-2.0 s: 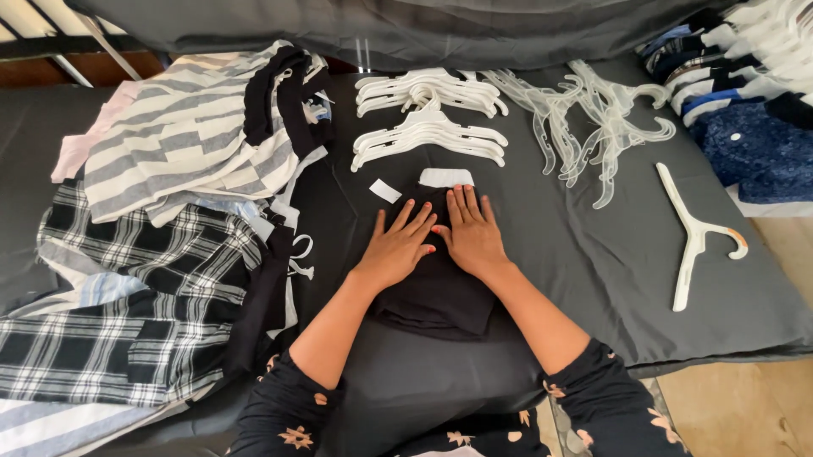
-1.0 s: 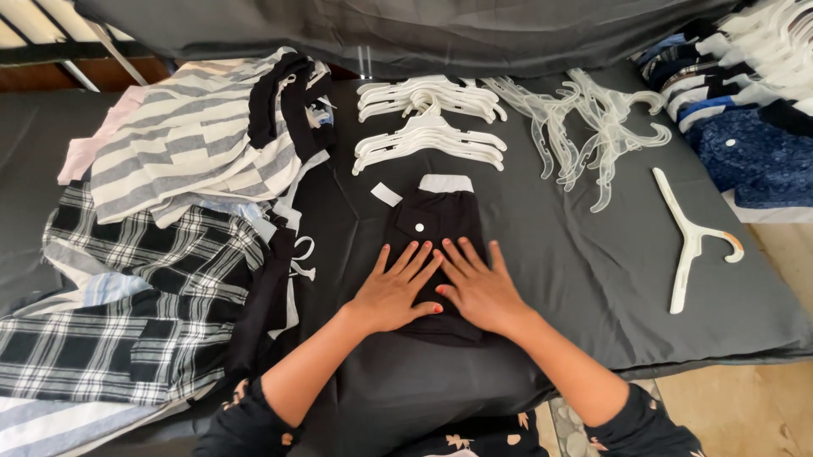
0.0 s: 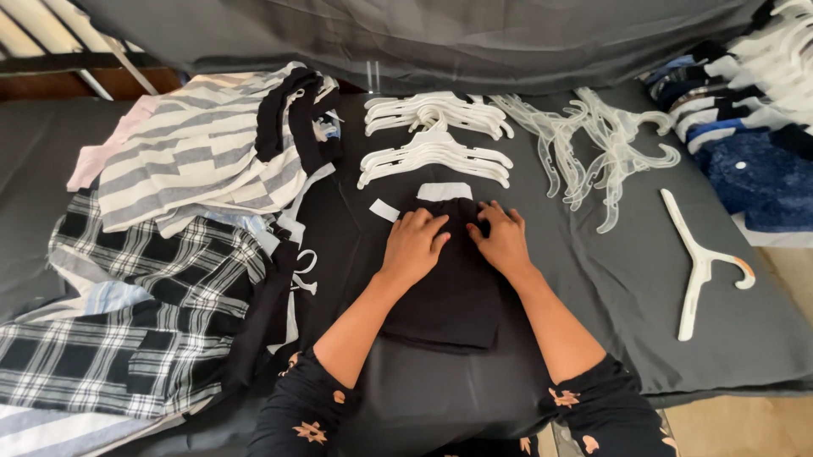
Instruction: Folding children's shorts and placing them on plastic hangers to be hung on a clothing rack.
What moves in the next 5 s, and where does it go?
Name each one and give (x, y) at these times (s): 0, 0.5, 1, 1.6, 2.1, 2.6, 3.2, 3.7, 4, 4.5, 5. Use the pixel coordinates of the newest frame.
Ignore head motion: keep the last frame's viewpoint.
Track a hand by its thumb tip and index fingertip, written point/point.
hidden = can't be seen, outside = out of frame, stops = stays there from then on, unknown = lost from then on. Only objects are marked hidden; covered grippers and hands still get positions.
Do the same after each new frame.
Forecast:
black children's shorts with grey waistband: (448, 267) (442, 253) (450, 230) (440, 263) (434, 266) stops
left hand: (447, 235)/(447, 220) (440, 196)/(437, 190) (412, 176)/(430, 181) (437, 238)/(429, 206) (433, 284)/(410, 232) (432, 312)/(420, 256) (425, 314)/(418, 267) (444, 267)/(432, 215) (441, 268)/(426, 221) (437, 288)/(419, 235) (424, 293)/(413, 257)
right hand: (470, 229)/(480, 219) (488, 206)/(478, 192) (500, 262)/(479, 234) (430, 245)/(436, 203) (436, 240)/(453, 207) (440, 281)/(438, 246) (438, 297)/(439, 260) (423, 230)/(428, 203) (424, 232)/(429, 205) (428, 268)/(425, 231) (422, 284)/(421, 250)

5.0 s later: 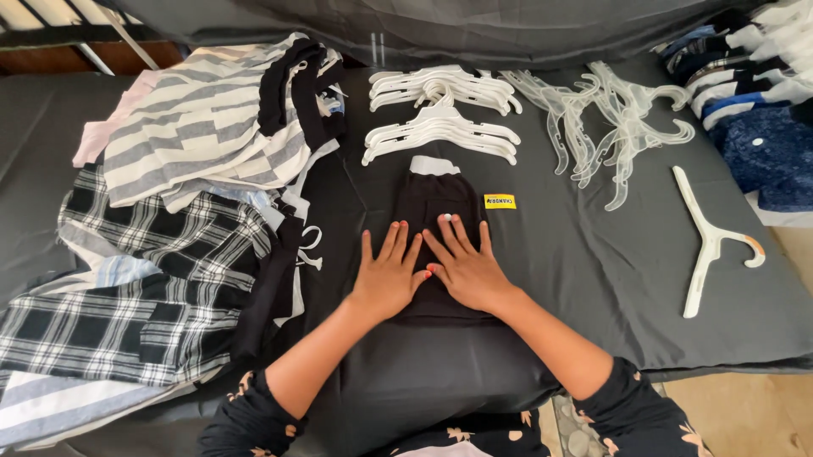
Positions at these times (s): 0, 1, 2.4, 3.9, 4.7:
left hand: (429, 273)/(419, 237) (445, 242)/(437, 221) (431, 216)/(438, 184) (442, 235)/(435, 201) (404, 272)/(409, 241)
right hand: (427, 264)/(426, 230) (462, 244)/(444, 233) (450, 219)/(454, 191) (462, 221)/(468, 193) (491, 248)/(492, 219)

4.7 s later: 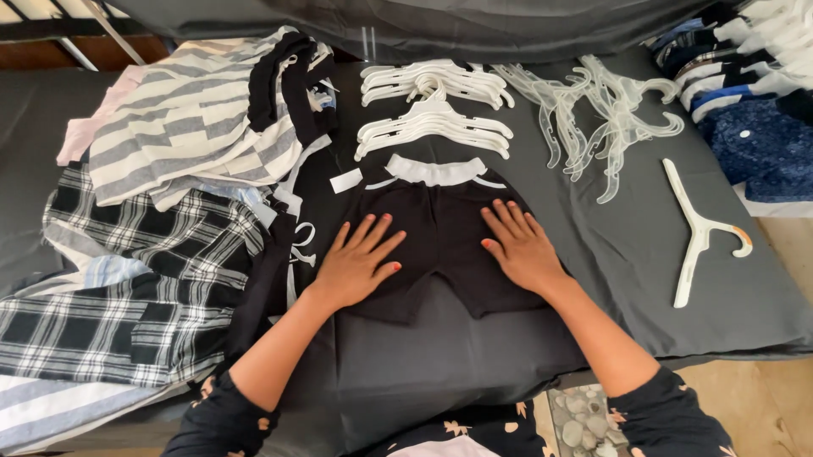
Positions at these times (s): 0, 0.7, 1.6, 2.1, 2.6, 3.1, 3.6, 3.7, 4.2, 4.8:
left hand: (398, 266)/(402, 235) (396, 273)/(393, 236) (429, 196)/(406, 169) (413, 186)/(396, 166) (409, 183)/(402, 159) (398, 188)/(406, 167) (404, 187)/(404, 180) stops
right hand: (484, 241)/(485, 213) (481, 243)/(482, 212) (453, 197)/(460, 174) (486, 236)/(487, 209) (494, 228)/(493, 205) (492, 231)/(494, 206) (495, 233)/(495, 208) (500, 221)/(500, 205) (502, 144)/(509, 122) (497, 132)/(503, 125)

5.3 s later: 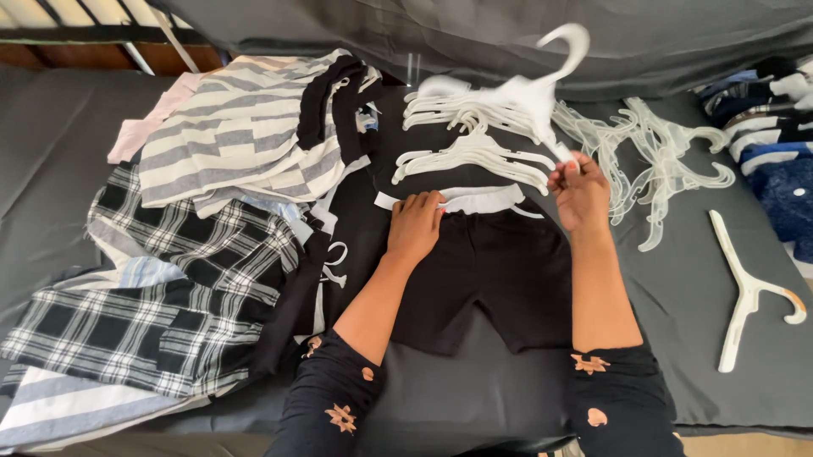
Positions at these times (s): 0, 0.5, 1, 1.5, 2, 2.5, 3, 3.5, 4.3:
black children's shorts with grey waistband: (478, 267) (480, 267) (479, 269) (487, 272) (489, 275) (484, 257) (489, 252) (490, 265) (476, 236)
white plastic hanger: (523, 96) (553, 92) (552, 165) (585, 173) (544, 195) (554, 174) (550, 184) (510, 201) (482, 154)
left hand: (440, 213)/(441, 205) (439, 213)/(439, 208) (448, 212)/(453, 212) (466, 209)/(475, 222) (464, 201)/(471, 205) (439, 191)/(432, 191) (439, 188)/(433, 186) (463, 210)/(459, 204) (422, 182)/(418, 170)
right hand: (570, 162)/(570, 155) (557, 162)/(551, 151) (563, 160)/(564, 157) (606, 161)/(604, 159) (539, 187)/(548, 176) (562, 173)/(578, 167) (542, 187)/(556, 177) (504, 205)/(516, 188) (577, 217)/(582, 185)

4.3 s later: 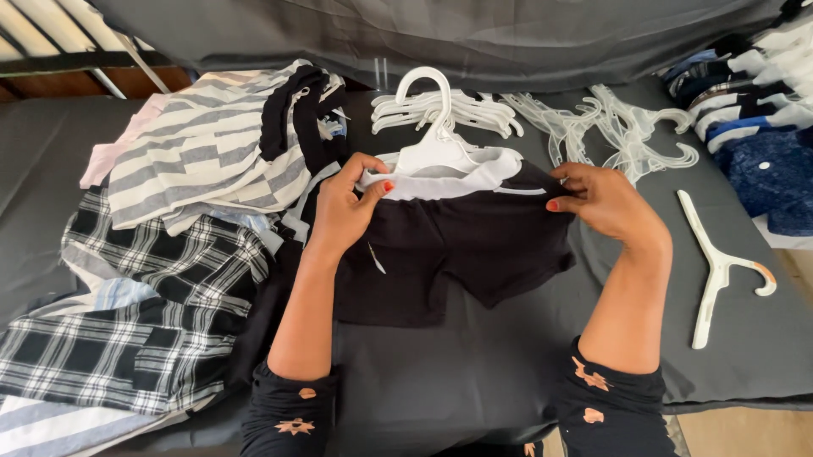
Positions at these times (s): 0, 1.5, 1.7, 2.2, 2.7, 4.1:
black children's shorts with grey waistband: (447, 234) (446, 238) (446, 241) (441, 241) (456, 225) (509, 185)
white plastic hanger: (437, 152) (460, 165) (453, 168) (445, 158) (478, 137) (596, 97)
left hand: (391, 184)/(386, 172) (395, 183)/(389, 177) (404, 196)/(394, 186) (396, 182)/(385, 177) (375, 180)/(371, 186) (372, 179)/(337, 198)
right hand: (547, 207)/(550, 176) (507, 194)/(517, 183) (503, 195)/(512, 184) (509, 196)/(515, 183) (538, 173)/(546, 164) (623, 160)/(626, 148)

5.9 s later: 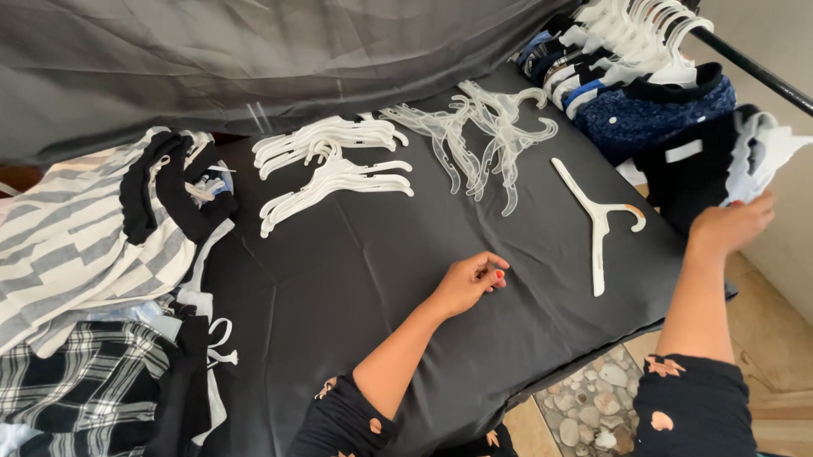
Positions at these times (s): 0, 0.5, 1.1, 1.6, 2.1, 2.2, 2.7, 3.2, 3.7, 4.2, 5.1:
black children's shorts with grey waistband: (701, 165) (683, 166) (650, 145) stops
white plastic hanger: (770, 150) (720, 137) (646, 95) stops
white hanger with orange-stained hook: (597, 213) (597, 213) (597, 213) (593, 207) (722, 162) (767, 142) (775, 117) (746, 82) (631, 149) (626, 138) (585, 228)
left hand: (498, 273)/(507, 270) (497, 271)/(504, 269) (495, 268)/(504, 268) (496, 270)/(504, 267) (497, 273)/(505, 273) (495, 272)/(504, 272) (495, 271)/(504, 271) (495, 271)/(503, 271) (496, 272)/(504, 273) (494, 269)/(504, 270) (437, 317)/(442, 310)
right hand: (736, 215)/(762, 191) (681, 171)/(702, 168) (591, 173)/(609, 161) (601, 250)/(616, 254) (705, 233)/(724, 201) (735, 212)/(763, 183) (751, 180)/(774, 150) (726, 152)/(744, 116) (655, 192)/(653, 168) (636, 198)/(639, 165) (478, 247)/(482, 225)

